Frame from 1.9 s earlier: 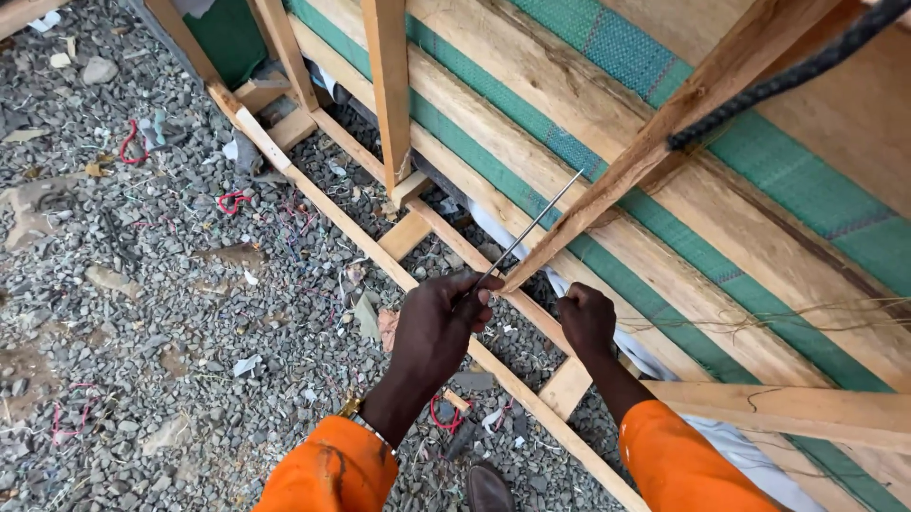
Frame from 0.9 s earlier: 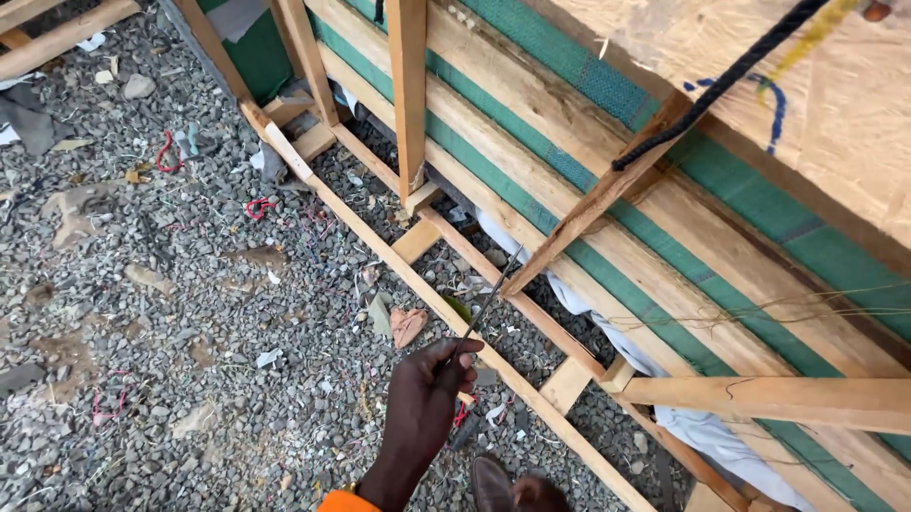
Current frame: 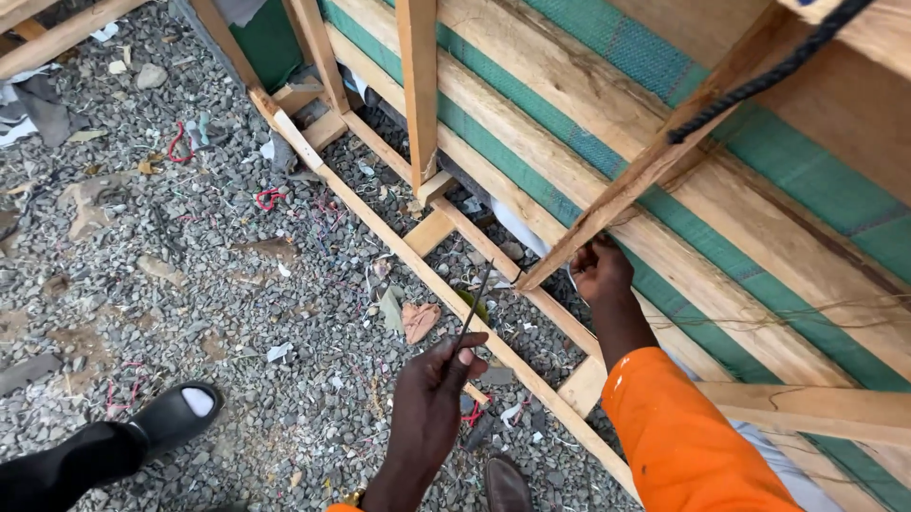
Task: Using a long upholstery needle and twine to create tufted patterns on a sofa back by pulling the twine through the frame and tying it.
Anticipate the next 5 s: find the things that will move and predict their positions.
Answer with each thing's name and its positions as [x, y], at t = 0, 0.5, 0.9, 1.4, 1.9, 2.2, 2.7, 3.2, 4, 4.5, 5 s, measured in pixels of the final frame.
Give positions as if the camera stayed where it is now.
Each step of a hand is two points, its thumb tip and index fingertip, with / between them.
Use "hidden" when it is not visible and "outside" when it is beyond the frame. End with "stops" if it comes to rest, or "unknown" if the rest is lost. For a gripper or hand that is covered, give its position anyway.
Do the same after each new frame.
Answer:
long metal upholstery needle: [468, 320] [469, 313] [478, 306] [465, 318] [468, 316] [471, 315] [482, 306] [480, 317] [469, 299] [452, 286] [445, 290]
thin tan twine strands: [575, 273] [594, 252] [591, 291] [590, 269] [594, 259] [582, 254] [597, 267] [588, 288] [591, 250] [602, 253] [582, 283]
left hand: [462, 349]/[485, 336] [468, 350]/[488, 342] [481, 351]/[499, 342] [467, 361]/[488, 348] [470, 358]/[489, 347] [471, 352]/[490, 346] [484, 344]/[503, 340] [479, 358]/[501, 352] [470, 336]/[487, 328] [454, 324]/[475, 320] [447, 327]/[468, 322]
right hand: [595, 243]/[597, 238] [602, 243]/[611, 244] [597, 275]/[594, 270] [596, 271]/[607, 252] [597, 250]/[607, 236] [589, 248]/[601, 235] [598, 278]/[602, 274] [579, 290]/[583, 290] [596, 234]/[607, 240] [602, 258]/[599, 244] [582, 295]/[582, 287]

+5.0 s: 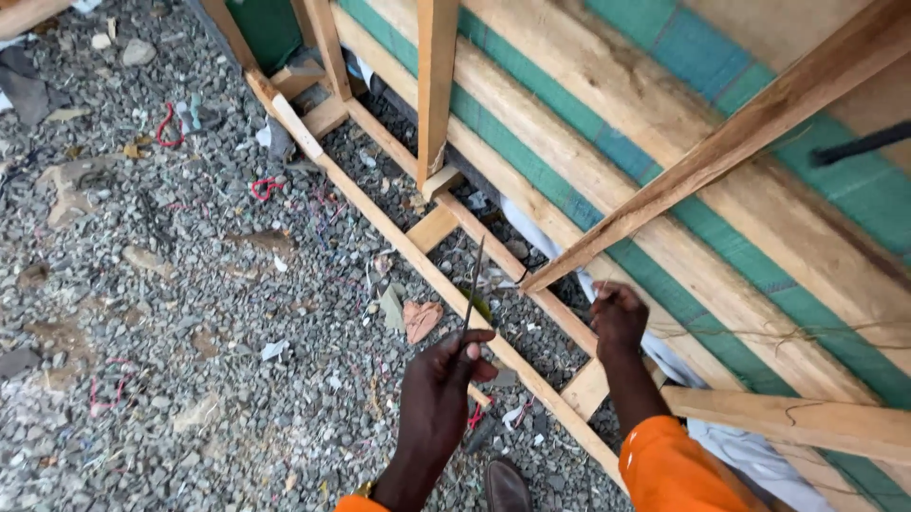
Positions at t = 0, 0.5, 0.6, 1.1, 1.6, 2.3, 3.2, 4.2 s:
long metal upholstery needle: [470, 300] [492, 299] [494, 297] [468, 313] [464, 314] [431, 342] outside hidden
thin tan twine strands: [598, 289] [573, 323] [575, 308] [596, 260] [613, 256] [627, 257] hidden hidden
left hand: [473, 341]/[492, 335] [495, 341]/[513, 333] [495, 343]/[515, 333] [471, 351]/[487, 343] [471, 358]/[491, 358] [436, 397]/[461, 398] [619, 502]/[634, 508] unknown
right hand: [598, 302]/[598, 293] [567, 340]/[558, 341] [567, 329]/[569, 312] [608, 250]/[613, 246] [619, 259]/[631, 252] [634, 282]/[614, 275] outside unknown

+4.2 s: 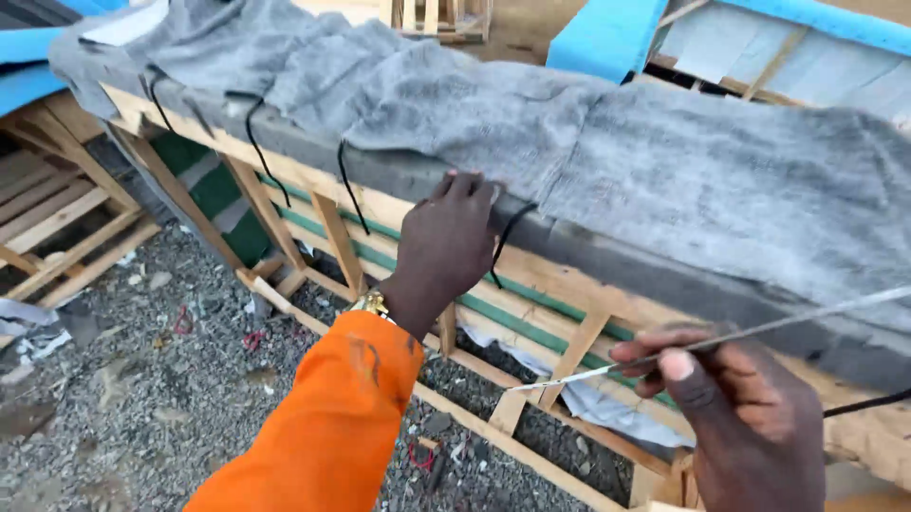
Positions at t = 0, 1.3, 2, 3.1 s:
long metal upholstery needle: [712, 341] [553, 112] [525, 101] [587, 108]
left hand: [492, 240]/[496, 188] [521, 147]/[501, 139] [473, 72]/[458, 82] [368, 95]/[374, 98]
right hand: [670, 346]/[644, 340] [559, 130]/[546, 126] [537, 110]/[537, 128] [585, 21]/[579, 25]

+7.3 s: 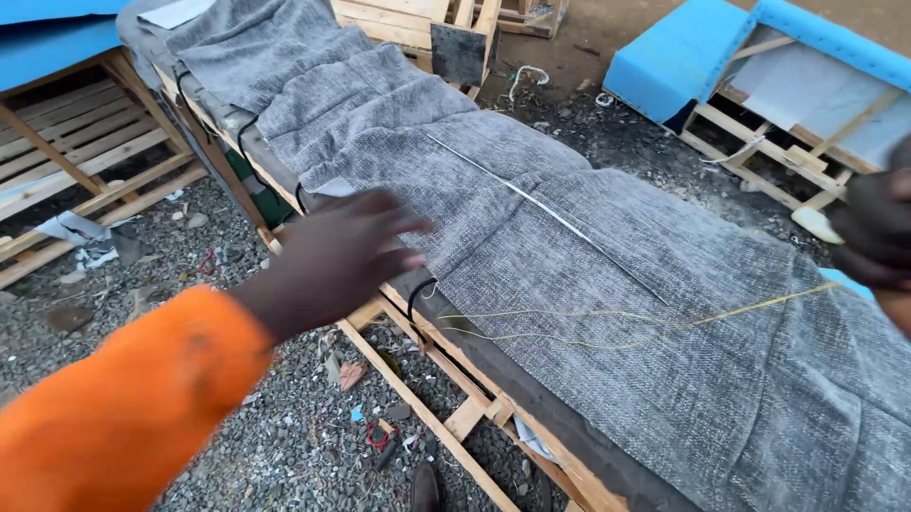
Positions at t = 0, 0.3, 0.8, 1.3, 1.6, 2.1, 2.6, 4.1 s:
yellow twine: [683, 323] [666, 319] [683, 301] [687, 301] [687, 301] [661, 319] [653, 325] [655, 316]
left hand: [424, 261]/[427, 238] [673, 256]/[677, 233] [693, 243]/[671, 253] [669, 231]/[662, 241] [671, 241]/[664, 251] [627, 282]/[639, 275] [623, 287]/[628, 284] [642, 256]/[651, 253]
right hand: [854, 186]/[907, 228] [708, 230]/[704, 258] [699, 230]/[692, 257] [672, 248]/[676, 230] [676, 253]/[676, 236] [685, 286]/[687, 301] [665, 294]/[660, 299] [674, 287]/[669, 286]

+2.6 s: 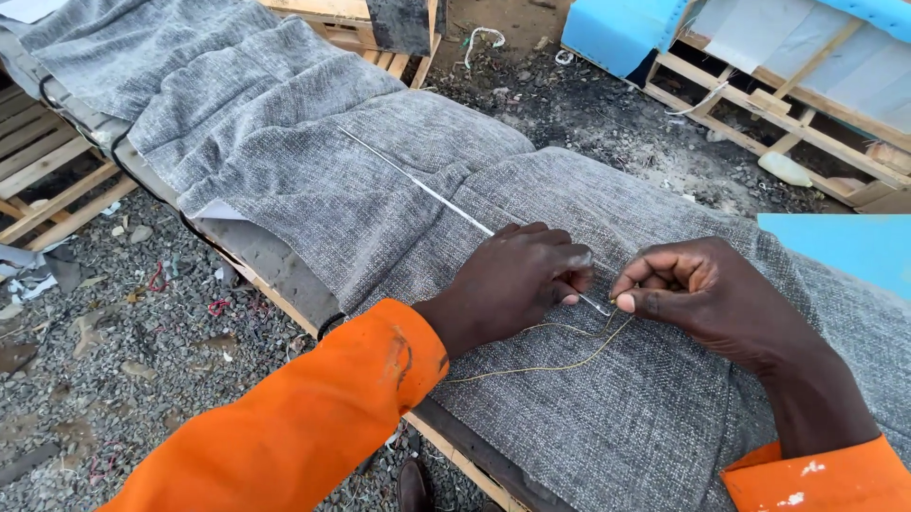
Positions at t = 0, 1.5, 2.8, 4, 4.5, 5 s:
long metal upholstery needle: [473, 220] [476, 201] [464, 214] [451, 303] outside hidden
yellow twine: [605, 338] [605, 330] [509, 298] [500, 434] outside hidden
left hand: [569, 295]/[573, 293] [582, 264]/[592, 260] [451, 298]/[433, 319] [409, 431]/[424, 356] unknown
right hand: [615, 301]/[610, 306] [624, 295]/[619, 292] [590, 319]/[560, 287] [540, 406]/[526, 402] outside unknown

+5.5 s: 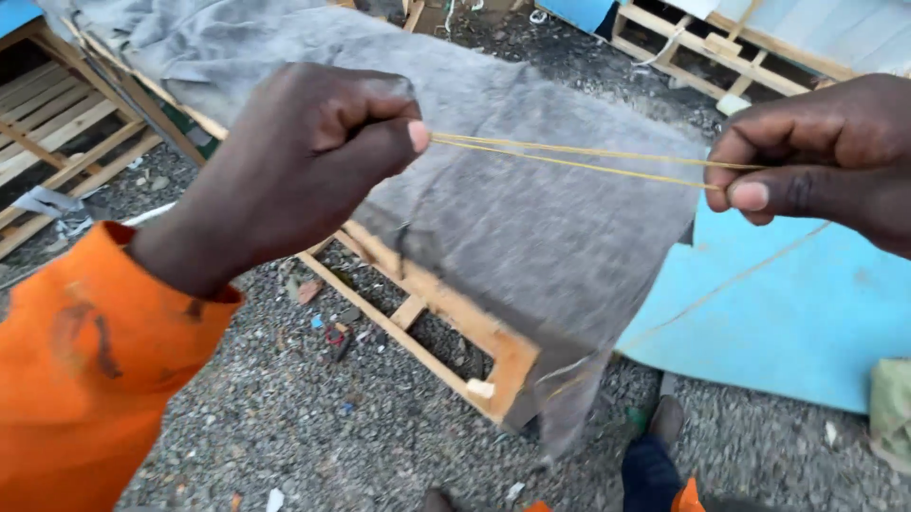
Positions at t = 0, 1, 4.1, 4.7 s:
long metal upholstery needle: [149, 215] outside [331, 54] [328, 58]
yellow twine: [569, 155] hidden [381, 75] [376, 79]
left hand: [427, 126]/[350, 157] outside [341, 82]/[318, 64] [330, 78]/[319, 75]
right hand: [729, 189]/[719, 199] outside [339, 49]/[330, 55] [334, 51]/[324, 61]

